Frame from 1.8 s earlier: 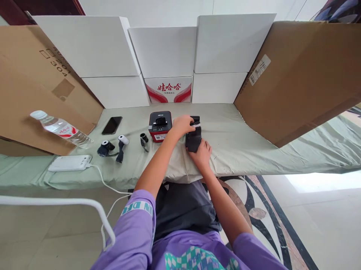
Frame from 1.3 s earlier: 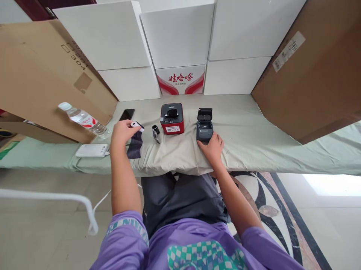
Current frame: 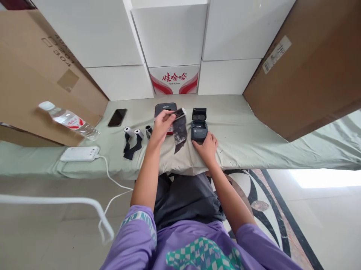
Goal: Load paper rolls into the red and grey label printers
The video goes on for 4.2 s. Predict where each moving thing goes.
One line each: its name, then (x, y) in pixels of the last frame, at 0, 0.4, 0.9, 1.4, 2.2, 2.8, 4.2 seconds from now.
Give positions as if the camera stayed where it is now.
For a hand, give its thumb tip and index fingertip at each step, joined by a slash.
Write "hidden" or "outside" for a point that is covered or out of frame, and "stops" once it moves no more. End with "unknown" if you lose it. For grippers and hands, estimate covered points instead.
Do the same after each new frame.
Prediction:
black paper roll with scuffed tail: (178, 118) (196, 126) (197, 125) (200, 126) (200, 126) hidden hidden
left hand: (175, 114)/(174, 115) (198, 123)/(199, 120) (198, 122)/(197, 120) (194, 121)/(198, 123) (191, 117)/(190, 120) (195, 126)/(195, 119) (181, 122)/(180, 115)
right hand: (195, 141)/(207, 132) (201, 144)/(207, 133) (197, 143)/(206, 132) (212, 136)/(208, 129) (207, 111)/(206, 114) (203, 127)/(202, 121) (205, 123)/(203, 120)

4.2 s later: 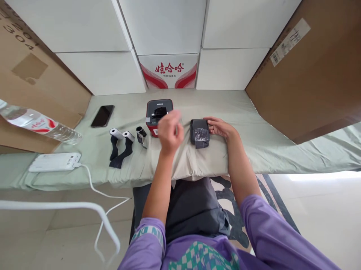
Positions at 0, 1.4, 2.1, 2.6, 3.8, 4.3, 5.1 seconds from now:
left hand: (178, 123)/(177, 114) (150, 122)/(146, 117) (146, 107)/(146, 105) (152, 96)/(153, 95) (148, 95)/(147, 96) (160, 94)/(160, 90) (155, 109)/(159, 110)

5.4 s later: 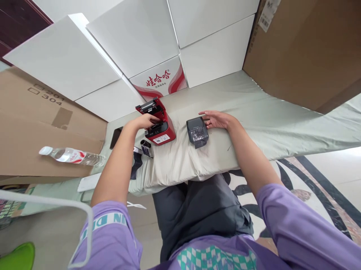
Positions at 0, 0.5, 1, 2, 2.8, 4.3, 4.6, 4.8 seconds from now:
white paper roll with long black tail: (137, 154) (137, 154) (137, 154) (137, 154) hidden (142, 127) (146, 124) (146, 125)
black paper roll with wide tail: (156, 122) (156, 122) (108, 138) (113, 160) stops
left hand: (153, 128)/(162, 123) (153, 128)/(159, 126) (104, 138)/(104, 132) (126, 142)/(124, 140) unknown

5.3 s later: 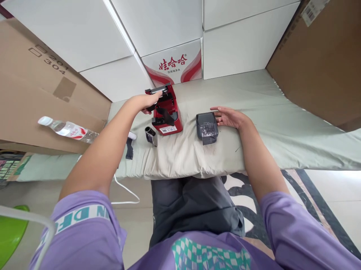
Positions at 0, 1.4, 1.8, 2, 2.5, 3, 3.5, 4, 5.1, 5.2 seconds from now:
white paper roll with long black tail: (159, 111) (153, 104) (162, 112) (166, 110) (164, 112) hidden hidden hidden hidden hidden
left hand: (164, 91)/(158, 103) (154, 101)/(148, 94) (167, 112)/(165, 108) (170, 113)/(171, 108) (168, 100)/(167, 108) (164, 95)/(165, 101) (163, 115)/(164, 112) (164, 116)/(163, 106) (193, 138)/(195, 123) (194, 138)/(195, 124)

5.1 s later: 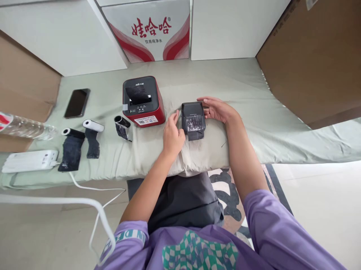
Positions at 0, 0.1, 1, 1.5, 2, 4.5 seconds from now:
small black paper roll: (122, 126) (122, 126) (122, 126) (122, 126) (122, 126) (167, 131)
right hand: (200, 101)/(200, 100) (200, 101)/(199, 100) (199, 104)/(196, 99) (200, 112)/(197, 99) (199, 100)/(199, 101) (167, 129)/(171, 117)

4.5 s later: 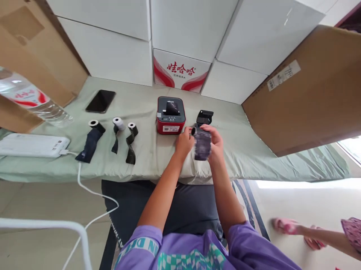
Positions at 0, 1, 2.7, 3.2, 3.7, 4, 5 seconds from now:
red label printer: (171, 116) (171, 116) (171, 116) (171, 110) (169, 107) stops
white paper roll with long black tail: hidden hidden hidden hidden (171, 108) (173, 108) (143, 131)
small black paper roll: (201, 138) (203, 127) hidden hidden hidden hidden hidden
right hand: (202, 136)/(202, 129) (205, 127)/(202, 128) (168, 113)/(161, 105) (166, 120)/(158, 113) (178, 106)/(173, 102) (181, 105)/(174, 106) (146, 126)/(143, 124)

